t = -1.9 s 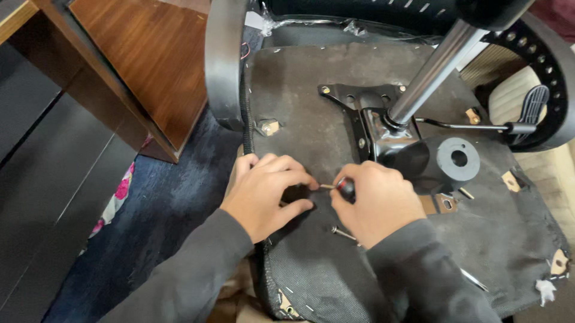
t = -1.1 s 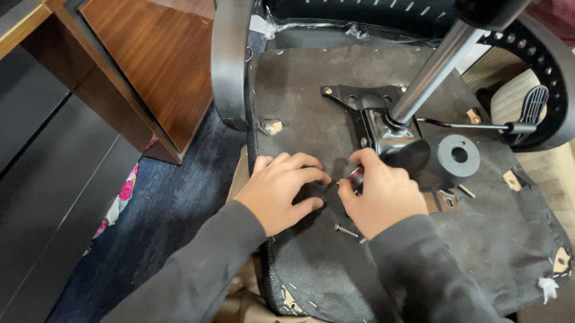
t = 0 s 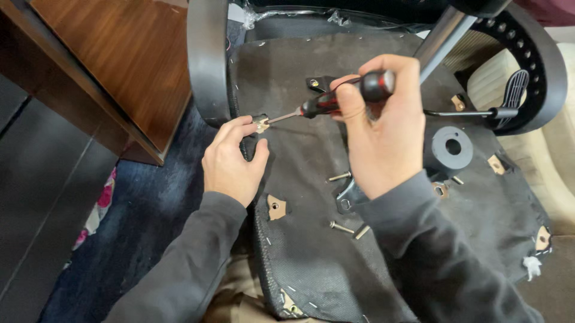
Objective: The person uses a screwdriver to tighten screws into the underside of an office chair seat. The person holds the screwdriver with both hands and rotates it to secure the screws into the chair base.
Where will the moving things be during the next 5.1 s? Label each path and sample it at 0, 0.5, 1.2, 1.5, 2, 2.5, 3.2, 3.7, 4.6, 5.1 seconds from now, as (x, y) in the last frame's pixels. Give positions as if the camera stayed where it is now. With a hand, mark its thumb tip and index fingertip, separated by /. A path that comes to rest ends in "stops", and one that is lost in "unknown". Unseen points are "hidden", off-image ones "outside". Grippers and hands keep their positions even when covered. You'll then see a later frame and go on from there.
red and black screwdriver: (325, 103) (313, 95) (314, 77) (314, 83) (310, 83) (302, 84) (307, 83) (307, 79) (308, 81) (299, 76)
left hand: (263, 142)/(253, 129) (264, 140)/(255, 124) (268, 124)/(266, 105) (254, 144)/(250, 129) (255, 141)/(254, 124) (261, 131)/(253, 122) (252, 135)/(250, 122) stops
right hand: (343, 83)/(365, 68) (321, 81)/(346, 60) (325, 57)/(342, 36) (332, 60)/(348, 47) (320, 62)/(341, 46) (302, 65)/(323, 47) (313, 71)/(322, 47) (308, 71)/(323, 41) (316, 59)/(339, 38) (296, 67)/(322, 35)

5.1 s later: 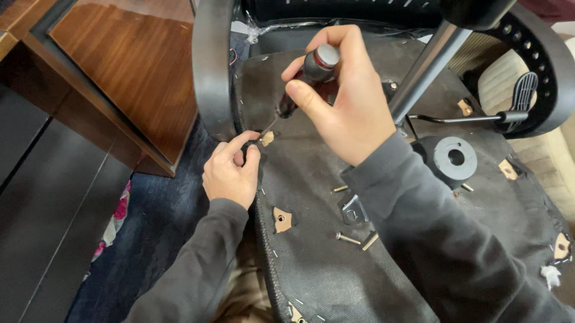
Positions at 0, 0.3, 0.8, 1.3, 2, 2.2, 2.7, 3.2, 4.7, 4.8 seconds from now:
right hand: (292, 85)/(316, 53) (294, 86)/(315, 55) (302, 72)/(326, 49) (284, 103)/(300, 74) (295, 84)/(322, 54) (282, 90)/(293, 49) (283, 89)/(304, 61) (298, 82)/(306, 40) (290, 72)/(302, 39) (281, 74)/(301, 45)

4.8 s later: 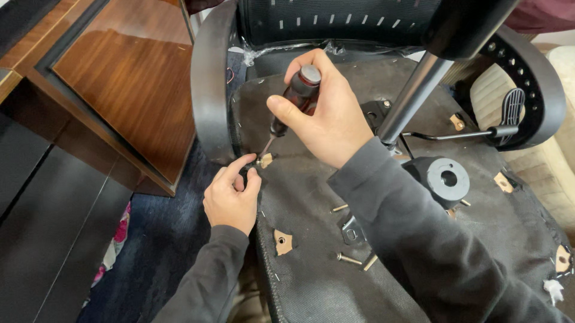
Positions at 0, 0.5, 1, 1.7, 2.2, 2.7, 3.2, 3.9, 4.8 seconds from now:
red and black screwdriver: (286, 114) (276, 111) (282, 111) (286, 112) (281, 111) (282, 111) (283, 112) (289, 116) (298, 123)
left hand: (254, 174)/(251, 158) (254, 174)/(252, 159) (253, 173)/(251, 159) (254, 174)/(251, 158) (254, 174)/(253, 159) (254, 174)/(252, 158) (255, 173)/(253, 158) (288, 140)/(272, 133) (289, 144)/(295, 127)
right hand: (275, 105)/(292, 79) (277, 111)/(282, 71) (278, 103)/(284, 72) (284, 110)/(294, 79) (268, 113)/(279, 83) (271, 112)/(280, 86) (270, 116)/(278, 91) (283, 105)/(292, 82) (298, 112)/(310, 88)

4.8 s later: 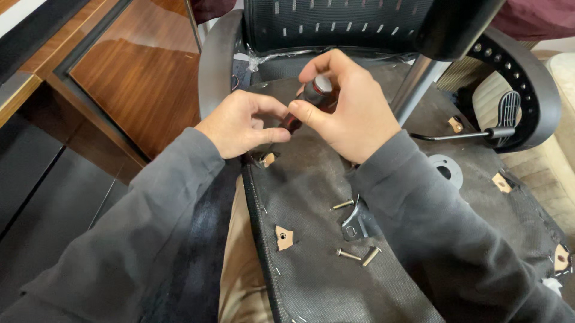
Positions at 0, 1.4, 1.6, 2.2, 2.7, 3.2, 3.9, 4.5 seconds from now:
red and black screwdriver: (296, 117) (293, 116) (292, 114) (283, 111) (282, 111) (284, 109) stops
left hand: (287, 138)/(293, 122) (289, 138)/(285, 119) (288, 134)/(294, 129) (277, 133)/(278, 122) (279, 130)/(287, 124) (283, 129)/(284, 116) (284, 131)/(289, 121) (287, 136)/(276, 115)
right hand: (295, 106)/(307, 82) (289, 101)/(306, 88) (288, 100)/(302, 80) (283, 102)/(293, 72) (282, 100)/(283, 76) (281, 95)/(283, 71) (285, 96)/(287, 66) (282, 95)/(294, 73)

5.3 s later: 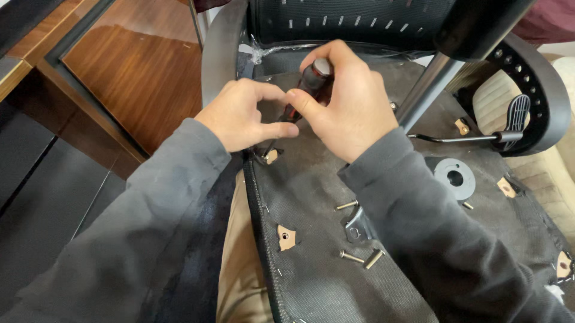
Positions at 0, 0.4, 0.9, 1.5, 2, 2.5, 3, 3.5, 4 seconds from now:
left hand: (294, 134)/(286, 110) (295, 139)/(289, 105) (292, 129)/(292, 112) (285, 129)/(274, 109) (285, 129)/(283, 103) (289, 129)/(284, 103) (287, 131)/(274, 107) (286, 132)/(267, 109) (285, 132)/(278, 107)
right hand: (292, 92)/(311, 69) (292, 93)/(311, 67) (296, 91)/(319, 72) (289, 87)/(318, 71) (283, 88)/(295, 67) (288, 87)/(300, 54) (284, 88)/(297, 56) (281, 90)/(302, 65) (289, 90)/(299, 59)

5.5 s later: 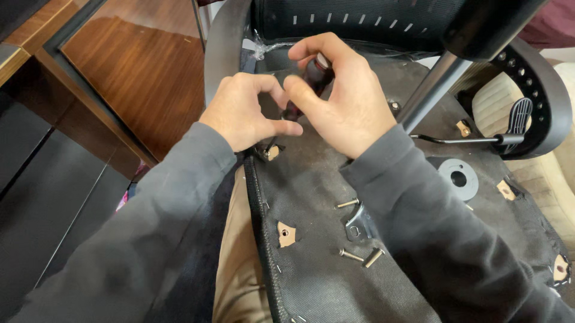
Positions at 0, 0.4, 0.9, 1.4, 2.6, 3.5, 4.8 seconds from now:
left hand: (294, 129)/(279, 106) (293, 127)/(277, 105) (295, 133)/(278, 106) (305, 130)/(292, 104) (293, 134)/(271, 109) (296, 134)/(278, 108) (293, 126)/(283, 108)
right hand: (293, 81)/(293, 53) (293, 80)/(299, 37) (297, 90)/(305, 58) (299, 87)/(306, 65) (290, 90)/(293, 65) (291, 84)/(294, 67) (298, 89)/(304, 66)

